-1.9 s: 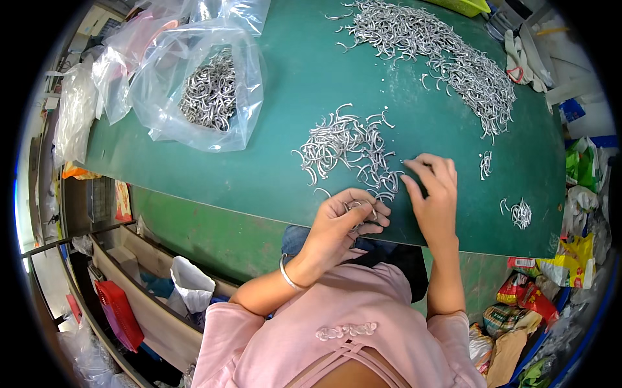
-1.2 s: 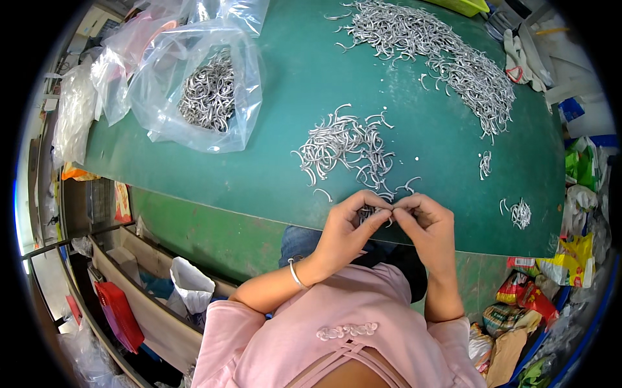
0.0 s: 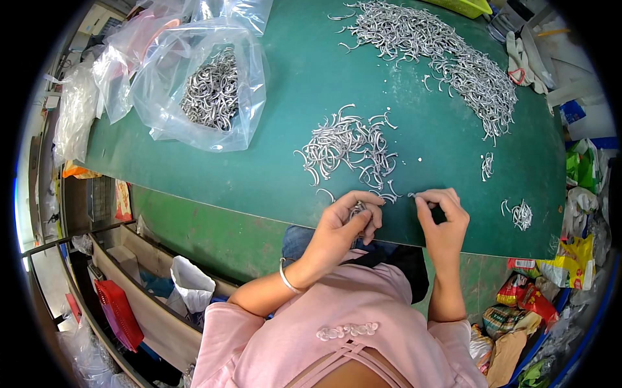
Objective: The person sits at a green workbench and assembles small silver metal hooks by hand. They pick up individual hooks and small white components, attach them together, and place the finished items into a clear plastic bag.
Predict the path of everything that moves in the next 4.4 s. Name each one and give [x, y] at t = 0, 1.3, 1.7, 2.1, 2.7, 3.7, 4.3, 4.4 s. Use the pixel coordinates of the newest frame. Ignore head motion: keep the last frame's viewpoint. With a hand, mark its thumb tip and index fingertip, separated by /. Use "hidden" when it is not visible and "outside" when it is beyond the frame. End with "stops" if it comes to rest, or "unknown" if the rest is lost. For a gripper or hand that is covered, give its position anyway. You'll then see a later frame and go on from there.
bunch of silver hooks: [358, 210] [349, 216] [355, 214] [363, 216] [336, 214] [342, 222] [349, 224] [344, 218]
small silver hook: hidden [388, 193] [396, 202] [381, 213] hidden hidden hidden hidden
small silver hook: hidden hidden hidden hidden hidden [379, 193] [375, 206] [384, 195]
left hand: [371, 212]/[381, 204] [360, 207]/[370, 204] [373, 214]/[379, 201] [374, 208]/[380, 205] [345, 218]/[352, 199] [346, 203]/[360, 198] [361, 203]/[378, 200] [356, 199]/[371, 195]
right hand: [417, 202]/[421, 199] [400, 203]/[400, 193] [404, 215]/[406, 209] [391, 223]/[395, 210] [376, 208]/[383, 199] [389, 194]/[390, 187] [383, 222]/[382, 217] [390, 211]/[390, 205]

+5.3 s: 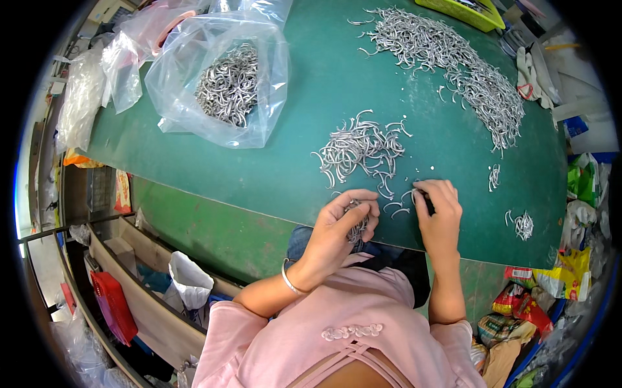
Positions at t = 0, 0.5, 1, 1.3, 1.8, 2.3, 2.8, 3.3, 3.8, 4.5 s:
bunch of silver hooks: [356, 219] [371, 218] [364, 224] [369, 217] [373, 221] [369, 218] [370, 215] [373, 215] [373, 226] [371, 215]
small silver hook: [400, 210] [403, 212] [375, 208] hidden hidden hidden hidden hidden hidden hidden
small silver hook: hidden hidden [420, 182] [420, 182] [421, 179] [389, 216] hidden hidden hidden hidden
small silver hook: hidden hidden hidden hidden hidden hidden [424, 189] [397, 215] hidden hidden
left hand: [363, 201]/[376, 193] [394, 214]/[399, 211] [367, 195]/[377, 197] [390, 212]/[394, 210] [380, 200]/[389, 205] [380, 200]/[386, 209] [377, 200]/[387, 197] [391, 211]/[397, 212] [383, 199]/[396, 209] [385, 208]/[395, 202]
right hand: [418, 194]/[421, 184] [405, 215]/[406, 207] [419, 206]/[424, 200] [410, 218]/[413, 213] [428, 190]/[433, 185] [404, 221]/[408, 210] [433, 197]/[435, 194] [402, 219]/[405, 213] [423, 206]/[431, 196] [422, 209]/[425, 205]

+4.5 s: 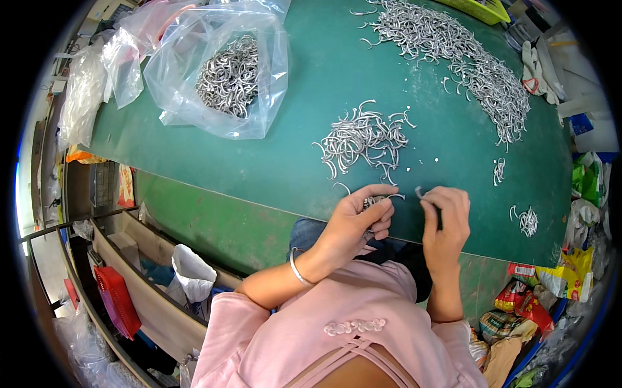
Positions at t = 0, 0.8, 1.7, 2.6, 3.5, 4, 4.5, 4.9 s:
bunch of silver hooks: [373, 208] [359, 195] [360, 190] [362, 188] [374, 189] [377, 201] [375, 198] [370, 190]
small silver hook: hidden hidden hidden hidden [405, 182] [406, 187] [401, 202] [409, 188]
left hand: [387, 200]/[398, 194] [377, 191]/[383, 176] [378, 185]/[386, 175] [376, 181]/[382, 177] [393, 180]/[398, 177] [386, 179]/[395, 194] [389, 184]/[401, 187] [390, 179]/[396, 171]
right hand: [425, 202]/[428, 198] [417, 162]/[420, 160] [420, 168]/[422, 164] [413, 141]/[412, 133] [413, 181]/[413, 179] [407, 196]/[402, 184] [404, 210]/[409, 204] [419, 192]/[419, 189]

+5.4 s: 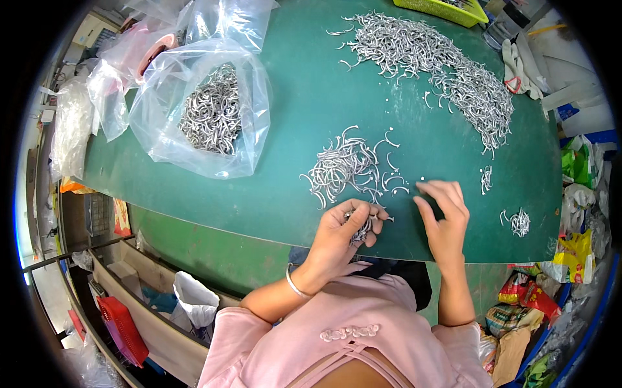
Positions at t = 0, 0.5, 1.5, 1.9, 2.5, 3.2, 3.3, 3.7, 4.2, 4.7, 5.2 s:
bunch of silver hooks: [359, 225] [363, 221] [360, 223] [360, 226] [351, 211] [352, 224] [354, 226] [352, 229] [346, 229] [350, 216] [356, 214]
loose heap of silver hooks: hidden hidden [454, 91] [454, 91] [457, 104] [413, 165] [409, 174] [413, 180] [457, 166] [442, 147] [447, 157]
small silver hook: [399, 188] [399, 188] [389, 201] [381, 209] hidden hidden hidden hidden hidden hidden hidden
left hand: [369, 205]/[377, 210] [384, 216]/[387, 213] [381, 212]/[382, 202] [374, 204]/[381, 218] [367, 200]/[376, 198] [364, 202]/[374, 212] [358, 197]/[368, 214] [352, 194]/[366, 219] [357, 200]/[368, 204] [369, 201]/[377, 203] [376, 206]/[386, 203]
right hand: [418, 199]/[423, 188] [395, 223]/[397, 217] [400, 205]/[404, 200] [392, 226]/[388, 213] [439, 132]/[457, 103] [398, 220]/[393, 203] [394, 230]/[387, 214] [404, 205]/[406, 176] [468, 170]/[470, 159] [429, 150]/[433, 145] [439, 171]/[443, 166]

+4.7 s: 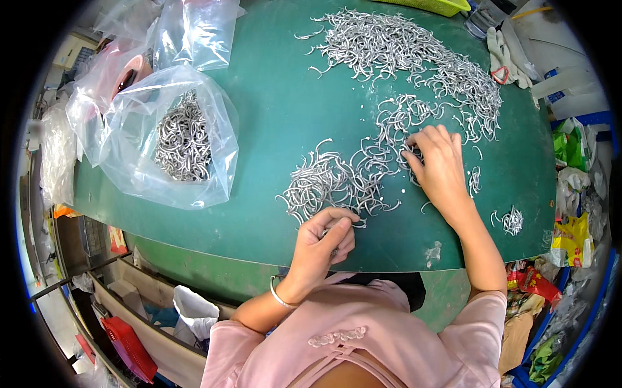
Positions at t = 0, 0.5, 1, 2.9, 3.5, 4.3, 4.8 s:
bunch of silver hooks: [328, 235] [335, 232] [337, 235] [337, 231] [348, 239] [342, 240] [342, 237]
loose heap of silver hooks: [424, 153] [429, 165] [429, 165] [429, 165] [429, 165] [429, 165] [418, 169]
small silver hook: hidden hidden hidden [402, 184] [396, 215] hidden hidden
left hand: [347, 219]/[356, 219] [355, 223]/[366, 218] [353, 222]/[362, 228] [358, 226]/[360, 224] [362, 227]/[368, 216] [354, 223]/[365, 219] [360, 228]/[367, 222]
right hand: [411, 154]/[414, 150] [422, 178]/[426, 172] [386, 222]/[387, 210] [409, 195]/[413, 187] [402, 227]/[405, 218] [403, 215]/[406, 210] [403, 200]/[417, 169]

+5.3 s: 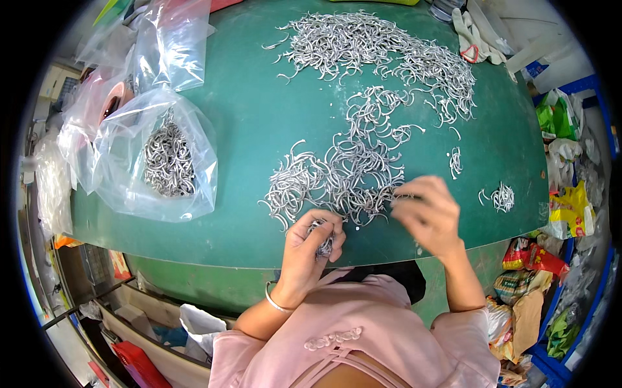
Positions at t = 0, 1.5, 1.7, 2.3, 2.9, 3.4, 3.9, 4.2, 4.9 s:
bunch of silver hooks: [322, 238] [342, 255] [341, 253] [334, 254] [341, 237] [361, 231] [355, 233] [355, 237] [361, 241]
small silver hook: hidden hidden hidden hidden [412, 193] [392, 224] [388, 227] [384, 228] hidden
small silver hook: hidden hidden hidden hidden hidden hidden hidden [416, 197] [404, 226]
left hand: [334, 225]/[335, 217] [353, 236]/[361, 233] [348, 235]/[359, 231] [344, 236]/[351, 237] [357, 225]/[366, 220] [381, 230]/[384, 218] [376, 228]/[379, 223] [379, 235]/[380, 228] [377, 235]/[381, 224]
right hand: [399, 210]/[398, 198] [369, 256]/[370, 252] [376, 251]/[377, 247] [410, 202]/[412, 199] [421, 193]/[424, 189] [396, 231]/[403, 225] [410, 204]/[412, 191] [421, 199]/[421, 192] [401, 231]/[405, 209]

